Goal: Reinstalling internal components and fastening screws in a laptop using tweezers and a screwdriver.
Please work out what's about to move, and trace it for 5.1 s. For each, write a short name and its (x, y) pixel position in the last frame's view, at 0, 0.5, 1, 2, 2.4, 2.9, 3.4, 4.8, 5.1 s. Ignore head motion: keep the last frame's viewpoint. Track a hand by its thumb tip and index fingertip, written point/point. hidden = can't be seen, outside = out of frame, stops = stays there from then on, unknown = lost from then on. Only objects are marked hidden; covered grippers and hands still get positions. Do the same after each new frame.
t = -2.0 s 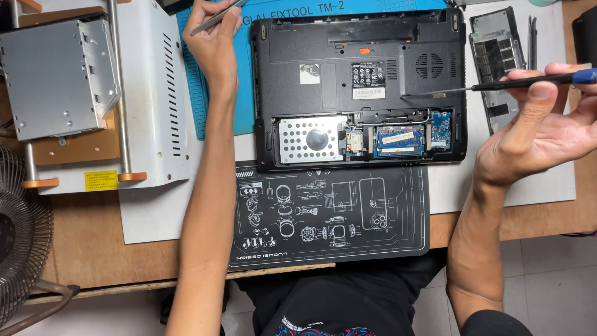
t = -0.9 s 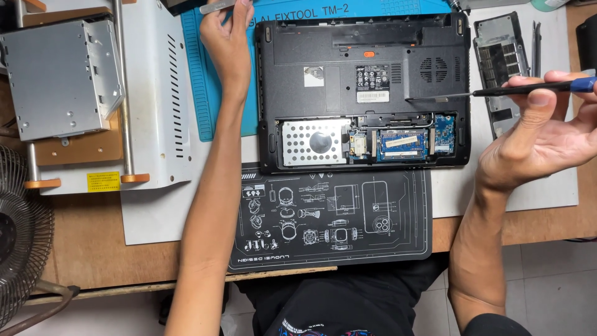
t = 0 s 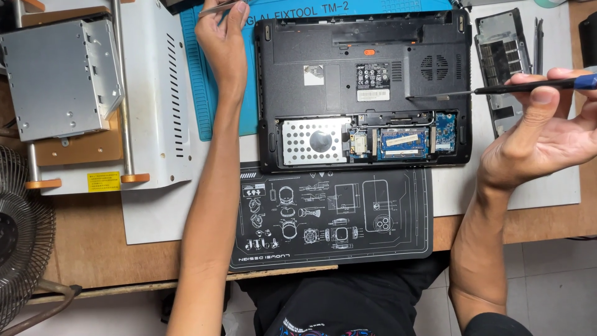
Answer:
black screwdriver with blue cap: (509, 89) (509, 88) (508, 87) (507, 88) (508, 89) (495, 86) (471, 81) (454, 89) (450, 94)
metal tweezers: (226, 7) (230, 6) (226, 6) (229, 6) (229, 6) (233, 5) (289, 35) (295, 43) (299, 47)
left hand: (242, 5)/outside (250, 5)/outside (244, 5)/outside (244, 5)/outside (242, 6)/outside (241, 3)/outside (289, 32)/(286, 26) (296, 41)/(293, 36) (301, 43)/(298, 39)
right hand: (552, 83)/(578, 80) (551, 82)/(577, 79) (549, 82)/(577, 78) (549, 82)/(575, 84) (550, 82)/(583, 82) (532, 82)/(579, 76) (514, 85)/(558, 103) (500, 91)/(542, 108) (497, 95)/(540, 109)

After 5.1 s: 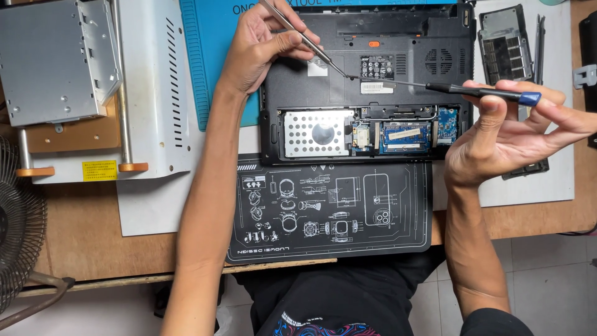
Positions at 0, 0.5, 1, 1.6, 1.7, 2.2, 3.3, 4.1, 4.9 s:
black screwdriver with blue cap: (455, 90) (458, 86) (358, 129) (272, 162) (265, 169) (250, 156) (247, 168) (246, 158) (258, 110)
metal tweezers: (303, 38) (304, 33) (308, 23) (308, 27) (308, 26) (297, 23) stops
left hand: (305, 34)/(302, 30) (300, 29)/(304, 19) (277, 16)/(280, 0) (273, 17)/(288, 11) (275, 18)/(288, 13) (278, 16)/(279, 6) (276, 17)/(276, 7) (274, 16)/(276, 8) (271, 14)/(275, 9)
right hand: (503, 92)/(546, 107) (505, 88)/(541, 109) (389, 122)/(435, 124) (287, 162)/(284, 165) (270, 178)/(276, 174) (252, 173)/(256, 158) (245, 181)/(253, 167) (254, 170)/(253, 161) (264, 116)/(274, 98)

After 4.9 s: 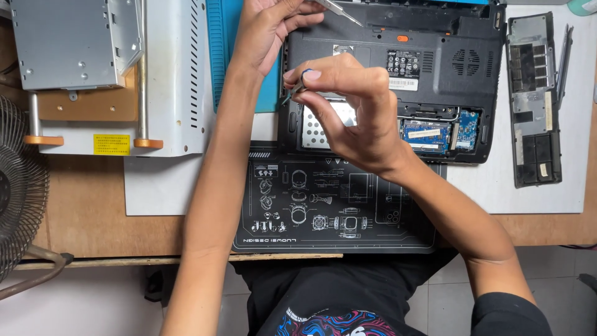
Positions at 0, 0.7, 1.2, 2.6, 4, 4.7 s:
black screwdriver with blue cap: (297, 90) (280, 68) (352, 66) (547, 96) (416, 156) (423, 157)
metal tweezers: (330, 6) (330, 5) (338, 8) (331, 7) (336, 13) outside
right hand: (299, 98)/(319, 77) (278, 79)/(295, 46) (345, 72)/(358, 51) (562, 84)/outside (398, 174)/(441, 164) (439, 173)/(445, 168)

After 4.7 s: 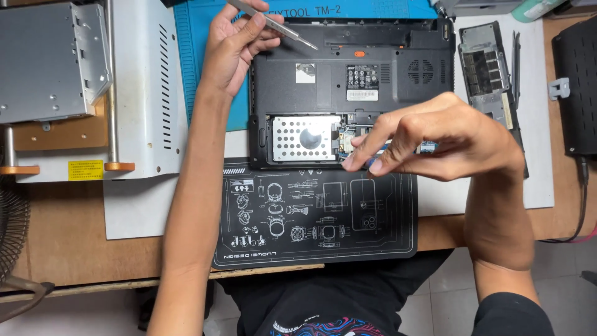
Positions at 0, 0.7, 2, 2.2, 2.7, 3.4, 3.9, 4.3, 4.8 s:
black screwdriver with blue cap: (366, 162) (366, 170) (368, 164) (365, 157) (360, 155) (354, 150) (416, 60) (410, 19) (400, 20)
right hand: (381, 176)/(385, 171) (384, 179)/(384, 179) (382, 180)/(381, 172) (377, 173)/(384, 166) (375, 169)/(382, 155) (372, 162)/(368, 148) (442, 44)/(498, 11) (454, 4)/outside (432, 8)/outside

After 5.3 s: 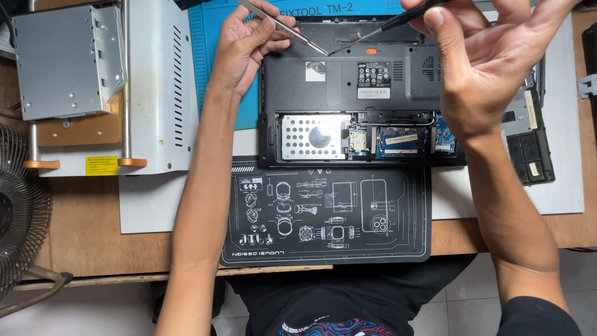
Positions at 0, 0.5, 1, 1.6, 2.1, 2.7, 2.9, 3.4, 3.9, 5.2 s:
black screwdriver with blue cap: (407, 16) (417, 11) (422, 9) (413, 14) (410, 16) (424, 15) (433, 11) (427, 20) (421, 29) (586, 149)
metal tweezers: (281, 26) (257, 6) outside (222, 3) (233, 5) (243, 4) (252, 3) (274, 27) (282, 29) (283, 29)
left hand: (274, 21)/(274, 15) (254, 8)/outside (229, 1)/outside (242, 2)/outside (250, 1)/outside (248, 3)/outside (248, 5)/outside (272, 23)/(264, 18) (280, 28)/(275, 21) (282, 23)/(273, 15)
right hand: (435, 5)/outside (450, 1)/outside outside (453, 2)/outside (449, 4)/outside (460, 2)/outside outside (461, 10)/outside (441, 16)/(526, 11) outside

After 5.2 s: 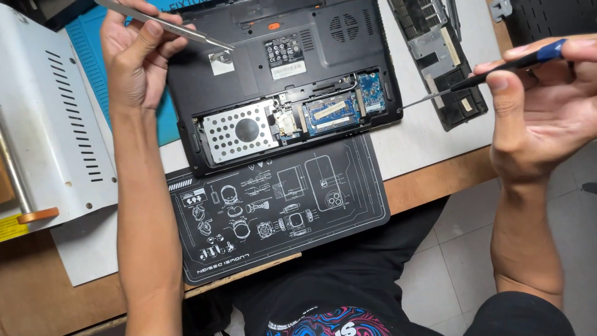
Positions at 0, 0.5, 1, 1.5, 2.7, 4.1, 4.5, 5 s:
black screwdriver with blue cap: (483, 78) (480, 88) (468, 92) (471, 85) (471, 80) (439, 38) (440, 30) (401, 79)
metal tweezers: (165, 26) (164, 25) (165, 25) (165, 26) (166, 27) (169, 30) (177, 30) (184, 32)
right hand: (502, 64)/(558, 49) (475, 75)/(557, 73) (472, 76)/(538, 71) (478, 70)/(543, 65) (486, 69)/(534, 65) (434, 24)/(494, 9) (459, 13)/outside (405, 74)/(453, 49)

